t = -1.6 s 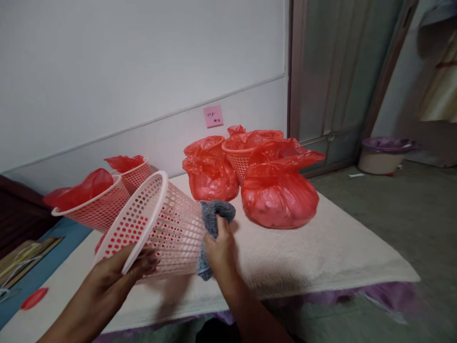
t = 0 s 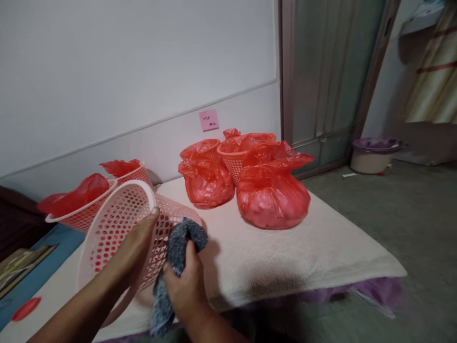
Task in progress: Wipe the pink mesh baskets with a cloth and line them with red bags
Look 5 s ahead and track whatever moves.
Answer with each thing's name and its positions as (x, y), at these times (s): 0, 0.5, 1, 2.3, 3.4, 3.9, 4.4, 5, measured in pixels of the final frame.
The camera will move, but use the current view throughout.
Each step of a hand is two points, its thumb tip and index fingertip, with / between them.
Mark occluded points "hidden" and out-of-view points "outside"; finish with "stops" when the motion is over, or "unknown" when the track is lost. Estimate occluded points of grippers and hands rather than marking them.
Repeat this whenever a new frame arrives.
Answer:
pink mesh basket: (139, 243) (145, 236) (143, 237) (143, 239) (147, 232) (156, 241) (146, 244) (144, 237)
gray-blue cloth: (177, 252) (188, 247) (182, 232) (169, 254) (202, 230) (214, 237) (180, 230) (166, 252)
left hand: (164, 209)/(175, 222) (185, 226)/(195, 218) (162, 276)/(172, 251) (160, 217)/(174, 217) (148, 288)/(165, 271) (146, 254)/(142, 241) (151, 223)/(160, 227) (161, 206)/(178, 211)
right hand: (169, 266)/(175, 240) (171, 256)/(187, 229) (170, 268)/(172, 233) (151, 289)/(157, 252) (193, 238)/(203, 213) (215, 232)/(219, 221) (173, 267)/(172, 239) (136, 301)/(159, 247)

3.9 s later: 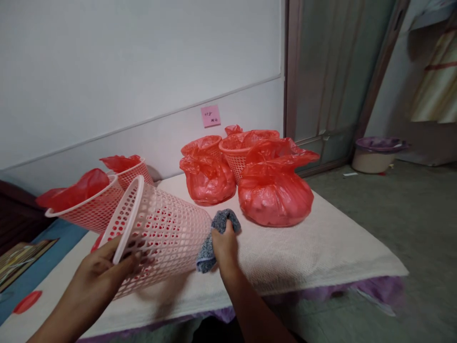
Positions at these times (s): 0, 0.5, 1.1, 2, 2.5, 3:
pink mesh basket: (159, 236) (149, 240) (147, 233) (156, 229) (150, 229) hidden
gray-blue cloth: (216, 233) (183, 226) (169, 247) (209, 227) (168, 248) (184, 247)
left hand: (149, 249)/(145, 237) (154, 219)/(163, 222) (164, 201)/(181, 207) (154, 258)/(157, 241) (157, 227)/(160, 233) unknown
right hand: (217, 229)/(221, 218) (175, 263)/(175, 235) (139, 296)/(162, 243) (205, 237)/(209, 218) (150, 293)/(151, 257) (178, 259)/(187, 231)

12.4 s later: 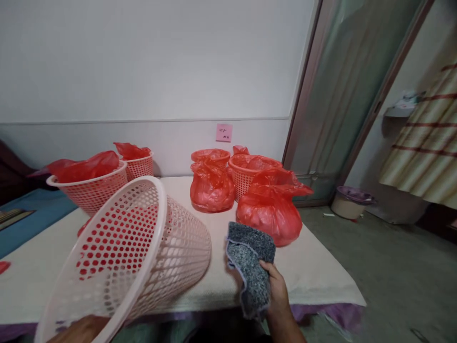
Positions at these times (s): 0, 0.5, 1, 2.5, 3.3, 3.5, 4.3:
pink mesh basket: hidden (174, 237) (188, 224) (185, 228) stops
gray-blue cloth: (249, 262) (262, 261) (257, 255) (251, 257) (245, 253) (251, 249) (245, 254)
right hand: (256, 261)/(252, 257) (273, 257)/(274, 255) (266, 257)/(270, 256) (263, 265)/(260, 256) (253, 245)/(249, 239) (254, 237)/(250, 226) (243, 263)/(238, 249)

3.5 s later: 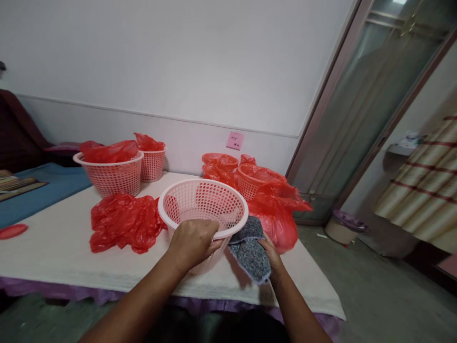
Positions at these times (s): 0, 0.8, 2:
right hand: (255, 239)/(251, 229) (240, 262)/(237, 249) (235, 263)/(232, 252)

